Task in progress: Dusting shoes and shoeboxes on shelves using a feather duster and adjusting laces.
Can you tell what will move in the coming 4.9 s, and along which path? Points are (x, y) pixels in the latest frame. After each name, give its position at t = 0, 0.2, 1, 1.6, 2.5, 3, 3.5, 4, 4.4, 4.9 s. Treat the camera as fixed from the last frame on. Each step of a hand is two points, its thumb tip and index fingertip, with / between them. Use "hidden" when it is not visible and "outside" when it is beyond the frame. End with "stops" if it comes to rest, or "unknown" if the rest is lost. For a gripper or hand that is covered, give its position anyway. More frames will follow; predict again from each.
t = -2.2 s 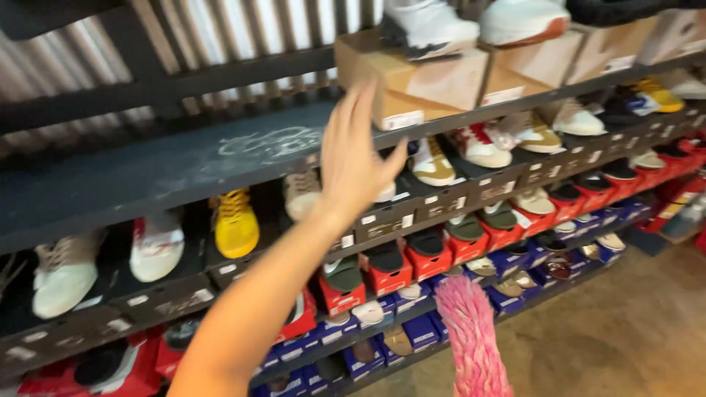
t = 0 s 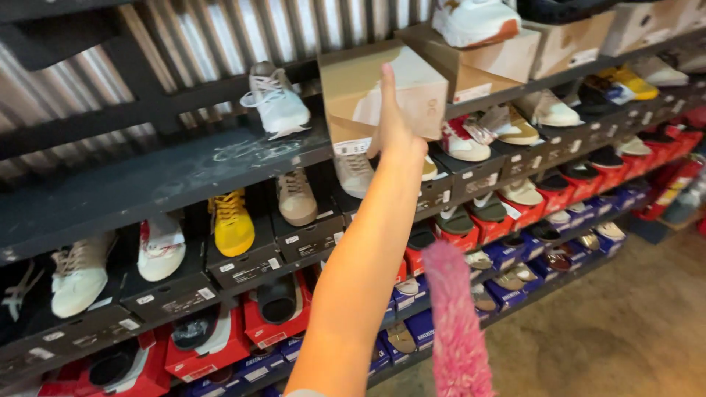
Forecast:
pink feather duster: hidden hidden outside (451, 369) (449, 332) (476, 285) (453, 320) (474, 378) (501, 286) (434, 325)
tan and white shoebox: (381, 97) (378, 97) (402, 326) (339, 385) (346, 389) (332, 396) (320, 393) (321, 373) (344, 344) (344, 351)
left hand: (386, 74)/(377, 132) (385, 82)/(384, 113) outside/(329, 376) outside outside outside outside outside (263, 390)/(306, 376) (279, 385)/(326, 375)

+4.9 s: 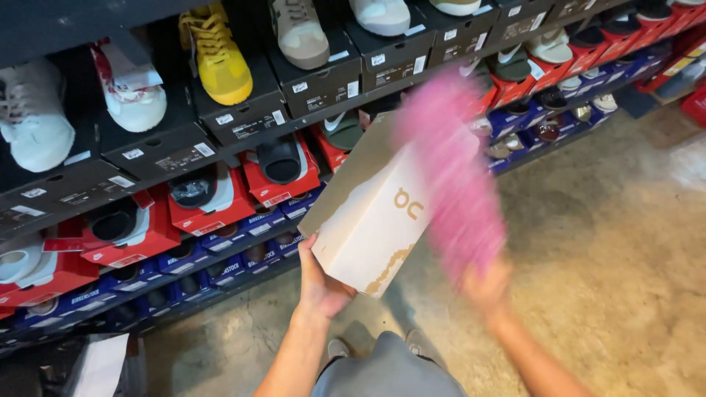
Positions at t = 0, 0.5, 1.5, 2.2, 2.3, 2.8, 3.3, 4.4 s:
pink feather duster: (455, 182) (371, 278) (493, 157) (396, 230) (468, 175) (392, 274) (507, 205) (535, 136)
tan and white shoebox: (375, 204) (390, 178) (422, 204) (400, 156) (382, 174) (381, 163) (437, 235) (442, 244)
left hand: (311, 234)/(352, 226) (309, 234)/(348, 224) (360, 243)/(352, 212) (330, 177)/(367, 171) (328, 179)/(367, 171) (314, 192)/(345, 182) (354, 267)/(354, 207) (382, 287)/(355, 232)
right hand: (468, 255)/(468, 248) (448, 289)/(446, 271) (485, 222)/(467, 225) (439, 283)/(438, 267) (457, 267)/(451, 259) (456, 304)/(453, 283) (502, 226)/(497, 226) (533, 200)/(523, 202)

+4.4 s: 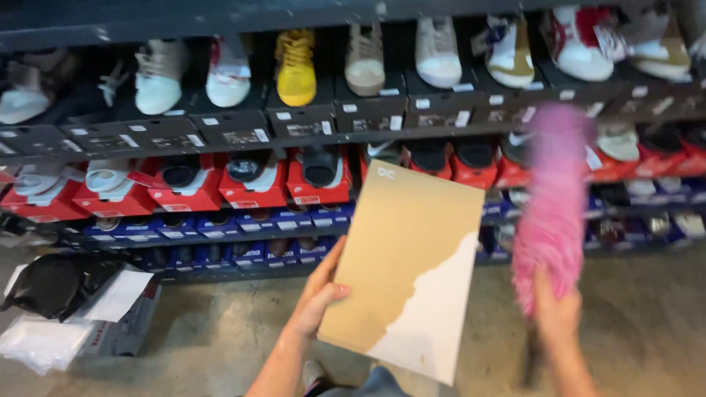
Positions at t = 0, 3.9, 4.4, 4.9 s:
pink feather duster: (552, 215) hidden hidden (541, 197)
tan and white shoebox: (405, 268) outside stops
white sneaker with dark sole: hidden outside outside (408, 86)
left hand: (346, 292)/(345, 241) (302, 42)/outside outside (392, 179)/(371, 121)

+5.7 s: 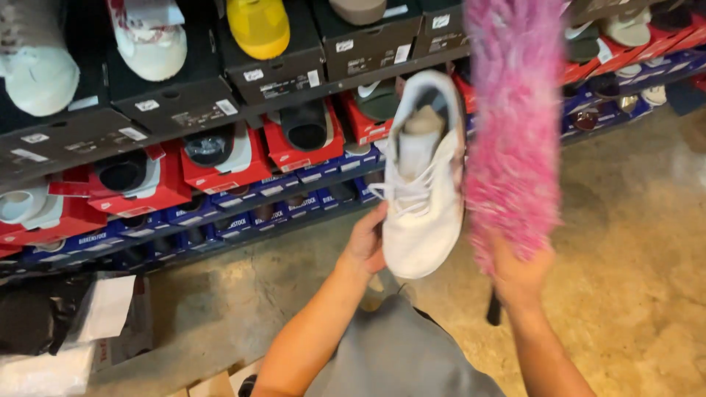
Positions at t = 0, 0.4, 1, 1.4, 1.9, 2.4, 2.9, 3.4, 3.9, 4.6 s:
pink feather duster: (513, 138) (442, 211) (560, 208) (429, 258) (406, 238) (525, 149) (448, 205) (606, 98) (495, 154) (434, 186)
white sneaker with dark sole: (424, 176) (365, 157) (372, 163) (377, 156) (376, 161) (382, 179) (358, 186) (349, 212) (348, 234) (356, 222)
left hand: (384, 203)/(413, 196) (356, 188)/(375, 171) (349, 175)/(378, 168) (364, 182)/(376, 173) (350, 201)/(369, 185) (358, 189)/(352, 170) (332, 191)/(367, 188) (322, 207)/(356, 196) (327, 225)/(362, 210) (335, 224)/(334, 203)
right hand: (491, 233)/(496, 222) (472, 294)/(466, 296) (523, 293)/(512, 293) (492, 301)/(495, 294) (489, 287)/(487, 277) (520, 250)/(518, 236) (533, 238)/(537, 228) (538, 212)/(540, 205) (486, 240)/(481, 234) (525, 211)/(530, 191)

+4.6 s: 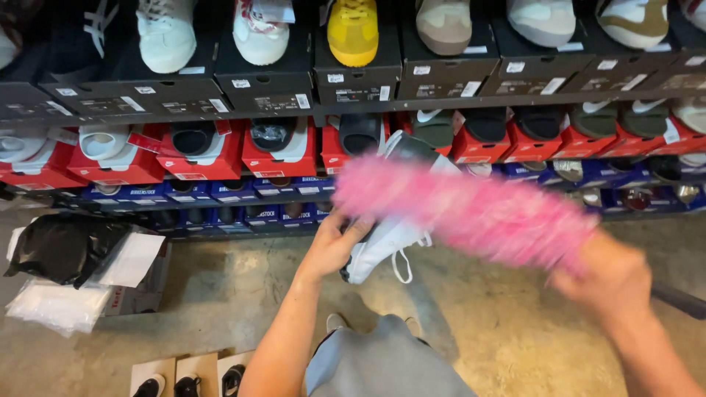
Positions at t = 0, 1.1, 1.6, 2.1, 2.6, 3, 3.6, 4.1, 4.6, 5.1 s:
white sneaker with dark sole: (392, 221) (368, 222) (395, 218) (414, 226) (408, 231) (409, 234) (407, 230) (405, 227) (401, 226) (414, 220)
left hand: (369, 221)/(372, 203) (344, 220)/(384, 209) (358, 223)/(352, 203) (390, 237)/(391, 226) (403, 243)/(397, 239) (416, 233)/(410, 227) (401, 258)/(399, 247) (383, 247)/(376, 235) (413, 229)/(407, 224) (392, 223)/(396, 207)

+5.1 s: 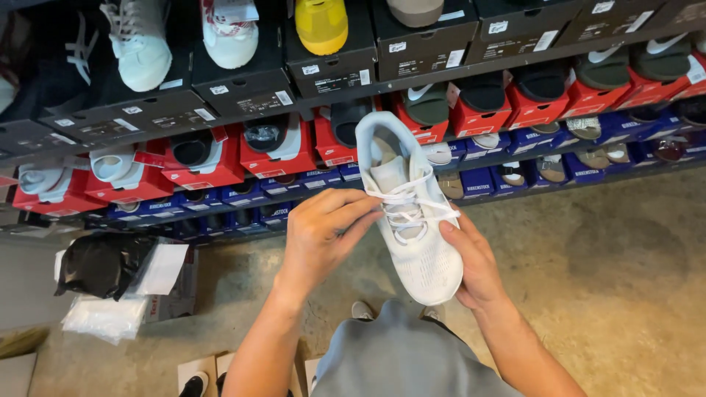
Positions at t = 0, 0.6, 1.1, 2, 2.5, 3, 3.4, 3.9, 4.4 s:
left hand: (376, 216)/(376, 199) (349, 204)/(343, 197) (365, 201)/(368, 174) (383, 194)/(378, 188) (395, 167)/(418, 122) (376, 200)/(386, 180) (345, 187)/(346, 173) (369, 204)/(368, 193) (384, 220)/(390, 198)

